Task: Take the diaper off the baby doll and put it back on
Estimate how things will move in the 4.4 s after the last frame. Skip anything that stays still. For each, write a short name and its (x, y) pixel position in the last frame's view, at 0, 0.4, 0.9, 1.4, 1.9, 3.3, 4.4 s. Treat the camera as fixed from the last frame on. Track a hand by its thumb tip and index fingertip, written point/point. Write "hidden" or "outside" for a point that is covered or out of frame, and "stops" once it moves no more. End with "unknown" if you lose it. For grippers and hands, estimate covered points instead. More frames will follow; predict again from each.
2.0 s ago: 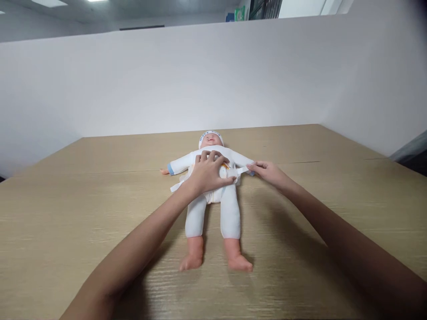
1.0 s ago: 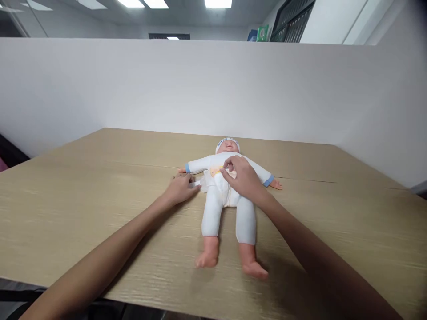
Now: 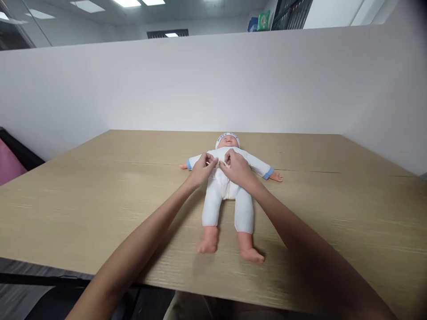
baby doll in white outfit: (228, 176) (228, 176) (228, 176) (228, 176) (228, 176) (228, 176) (239, 180)
white disposable diaper: (227, 182) (227, 181) (231, 179) (230, 180) (230, 181) (230, 182) (243, 190)
left hand: (219, 156)/(213, 161) (221, 209)/(220, 210) (230, 198)/(219, 198) (228, 198)/(222, 196) (227, 197)/(216, 184) (224, 187)/(222, 185) (215, 172)/(205, 168)
right hand: (222, 161)/(225, 162) (228, 200)/(226, 198) (235, 199)/(237, 196) (235, 202)/(237, 197) (238, 197)/(242, 191) (239, 192)/(240, 192) unknown

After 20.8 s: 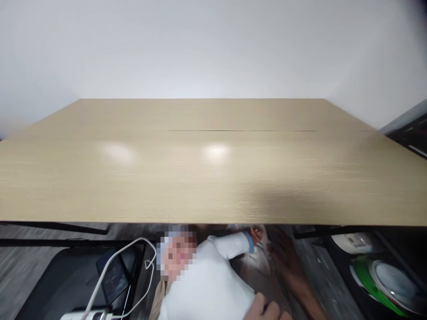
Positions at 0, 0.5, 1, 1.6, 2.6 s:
baby doll in white outfit: hidden (214, 311) outside (244, 251) (218, 142)
right hand: (274, 246)/(276, 228) (222, 257)/(208, 248) (285, 291)/(266, 251) (286, 216)/(278, 203) (246, 137)/(249, 133)

